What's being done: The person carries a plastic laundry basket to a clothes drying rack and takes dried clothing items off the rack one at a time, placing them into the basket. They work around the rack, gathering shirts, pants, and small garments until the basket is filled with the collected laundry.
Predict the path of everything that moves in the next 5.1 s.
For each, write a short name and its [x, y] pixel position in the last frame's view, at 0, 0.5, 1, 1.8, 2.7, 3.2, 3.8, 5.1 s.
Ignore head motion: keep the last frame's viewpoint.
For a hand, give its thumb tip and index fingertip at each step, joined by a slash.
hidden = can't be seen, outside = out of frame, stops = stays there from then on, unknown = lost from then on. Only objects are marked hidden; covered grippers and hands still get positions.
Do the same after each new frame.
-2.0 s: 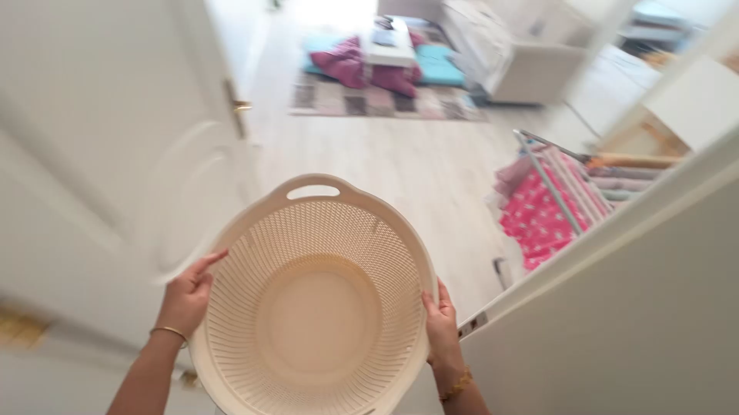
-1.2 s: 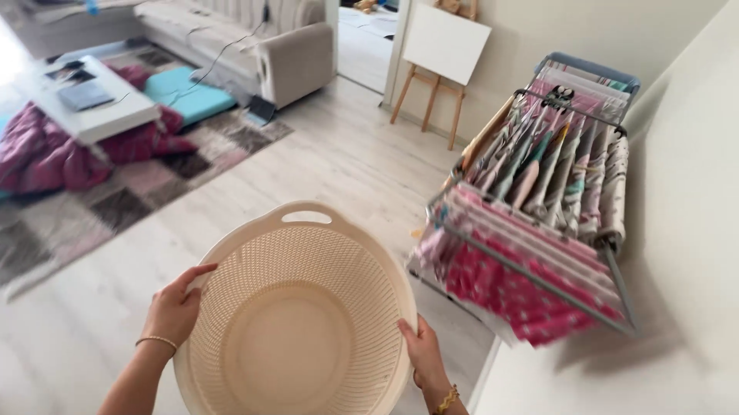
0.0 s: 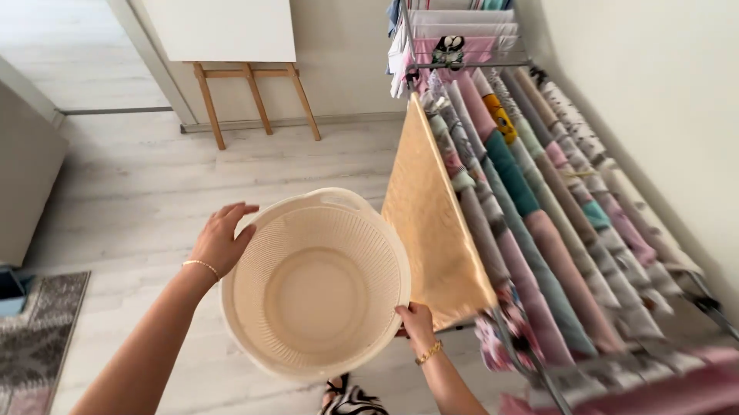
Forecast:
cream plastic laundry basket: [316, 286] [325, 187] [339, 183] [343, 176] [355, 157] stops
gray patterned sock: hidden [434, 118] [434, 118] [434, 118] [438, 141] [435, 140] [421, 118] [353, 148]
small pink sock: hidden [422, 93] [422, 93] [422, 93] [422, 93] [422, 93] hidden [390, 67]
left hand: [253, 227]/[255, 209] [292, 111]/[295, 97] [312, 110]/[317, 101] [333, 99]/[340, 92] [426, 106]/[427, 106] [433, 109]/[438, 98] [418, 39]/[422, 38] [364, 67]/[364, 68]
right hand: [397, 307]/[392, 309] [365, 205]/[365, 207] [358, 205]/[359, 208] [351, 195]/[357, 192] [445, 119]/[457, 116] [451, 93]/[452, 95] [433, 62]/[434, 56] [398, 48]/[397, 56]

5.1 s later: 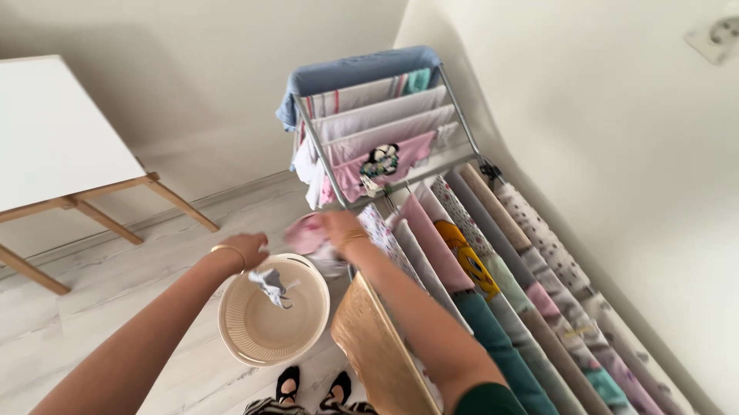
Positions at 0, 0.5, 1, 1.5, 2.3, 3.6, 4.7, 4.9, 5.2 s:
gray patterned sock: [271, 287] [286, 330] [286, 330] [286, 330] [286, 330] hidden hidden hidden hidden
small pink sock: [307, 235] [305, 266] [303, 295] [301, 324] [301, 324] hidden hidden hidden hidden
mint green sock: [401, 319] [401, 319] [425, 349] [450, 365] [303, 311] [308, 369] stops
dark pink sock: hidden [445, 375] [451, 388] [447, 345] [319, 293] [327, 385] hidden hidden hidden
gray-beige socks: hidden outside outside outside outside [302, 376] hidden hidden hidden
blue patterned white garment: [442, 341] [442, 341] [442, 341] [442, 341] [442, 341] [450, 304] [281, 346] stops
purple floral garment: [381, 236] [381, 236] [381, 236] [381, 236] [381, 236] [381, 236] [361, 236] [324, 240] [282, 276]
left hand: [265, 253]/[264, 244] [394, 287]/[406, 278] [414, 349]/[435, 333] [442, 330]/[448, 325] [318, 307]/[321, 277] [403, 323]/[413, 255] [322, 270]/[308, 211] [303, 270]/[300, 204] [259, 268]/[267, 256]
right hand: [315, 221]/[315, 225] [433, 306]/[439, 299] [442, 405]/[461, 377] [461, 350]/[459, 349] [466, 405]/[476, 399] [443, 304]/[448, 294] [371, 217]/[364, 209] [320, 234]/[322, 235] [303, 257]/[302, 250]

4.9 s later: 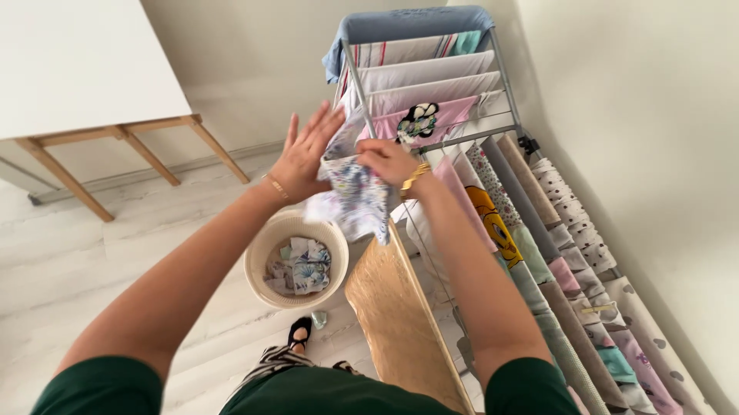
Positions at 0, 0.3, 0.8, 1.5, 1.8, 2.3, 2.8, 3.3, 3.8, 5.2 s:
purple floral garment: [352, 190] [307, 223] [315, 260] [315, 260] [315, 260] [315, 260] [315, 260] [315, 260] hidden hidden
small white-gray socks: hidden hidden [520, 362] [525, 390] [594, 402] outside outside outside [602, 358] hidden
bunch of pink patterned small garments: outside outside outside outside outside outside outside outside [552, 335] [311, 271]
left hand: [339, 191]/[347, 122] [294, 195]/[303, 186] [415, 231]/[412, 225] [507, 373]/[517, 373] [588, 368]/[585, 363] outside outside outside [592, 304]/[562, 296] [387, 177]/[389, 174]
right hand: [358, 163]/[359, 166] [337, 189]/[336, 183] [553, 297]/[552, 290] [531, 406]/[535, 402] outside/[594, 408] outside outside outside [639, 336]/[636, 322] [469, 246]/[477, 246]

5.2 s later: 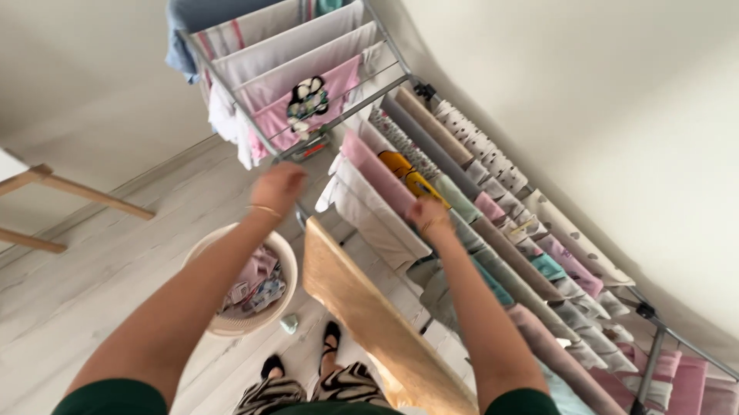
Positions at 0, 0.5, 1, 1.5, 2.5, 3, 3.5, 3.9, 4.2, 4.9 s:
white long-sleeved shirt: [369, 213] [382, 225] [409, 149] [196, 170] [260, 273] stops
light pink small top: [379, 173] [379, 173] [379, 173] [379, 173] [398, 186] [406, 184] [422, 265] [403, 275] [416, 263] [410, 72]
teal pants: [491, 282] [491, 282] [491, 282] [491, 282] [491, 282] [491, 282] [491, 282] [464, 277] [480, 272] [410, 177]
left hand: [301, 178]/[303, 175] [364, 178]/[363, 182] [367, 88]/[359, 93] [167, 124]/[168, 107] [355, 171]/[363, 138] [400, 153]/[398, 169] [458, 252]/[453, 253] [432, 244]/[435, 244] [453, 232]/[454, 229] [453, 125]/[406, 95]
right hand: [407, 214]/[414, 211] [421, 240]/[432, 241] [476, 123]/[466, 124] [379, 133]/[377, 125] [410, 166]/[416, 163] [451, 165]/[449, 161] [515, 252]/[511, 246] [482, 289]/[488, 281] [507, 277]/[517, 278] [446, 126]/[430, 106]

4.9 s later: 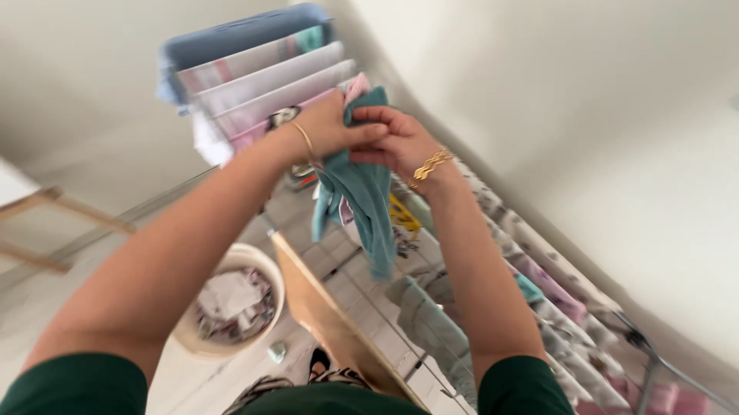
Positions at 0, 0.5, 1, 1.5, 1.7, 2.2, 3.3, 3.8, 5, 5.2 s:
light pink small top: [357, 90] [165, 155] hidden hidden hidden hidden hidden hidden hidden hidden
teal pants: [360, 184] [182, 218] [222, 314] stops
dusty pink sweatshirt: [487, 340] [487, 340] [487, 340] [487, 340] [487, 340] [494, 358] [419, 222] [434, 253] [288, 192] [278, 220]
left hand: [380, 129]/[344, 107] [157, 188]/[153, 164] [261, 296]/[264, 292] [424, 290]/[423, 288] [474, 319]/[475, 314] [490, 330]/[471, 327] [409, 168]/[411, 179] [359, 218]/[380, 204] [191, 289]/[193, 272] [119, 286]/[131, 269]
right hand: [370, 130]/[358, 113] [312, 168]/[301, 167] [435, 216]/[428, 213] [542, 357]/[542, 348] [561, 401]/[566, 389] [585, 410]/[590, 410] [554, 244]/[545, 235] [528, 255]/[527, 242] [256, 190]/[261, 174] [230, 175]/[249, 161]

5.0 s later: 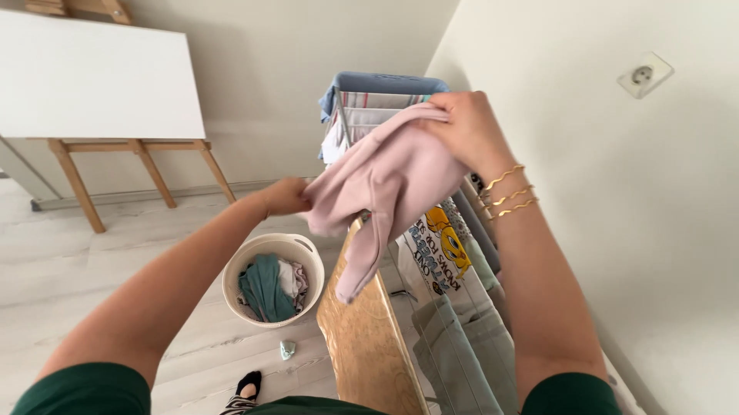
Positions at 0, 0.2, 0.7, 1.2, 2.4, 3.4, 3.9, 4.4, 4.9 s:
dusty pink sweatshirt: [381, 190] [363, 209] [298, 194] [281, 267] [272, 300] stops
golden satin pillowcase: [369, 346] [369, 346] [369, 346] [369, 346] [372, 353] [334, 290] [268, 253] [239, 203] [199, 137]
left hand: [309, 207]/[313, 199] [279, 180]/[287, 175] [299, 191]/[258, 161] [271, 214]/[250, 205] [360, 243]/[362, 243] [358, 211]/[332, 167] [186, 190]/[232, 178] [79, 78]/[68, 71] outside/[61, 2]
right hand: [421, 120]/[424, 116] [392, 125]/[403, 124] [288, 151]/[284, 146] [395, 192]/[391, 197] outside [373, 181]/[353, 185] [242, 245]/[245, 192] [262, 75]/[260, 82] outside

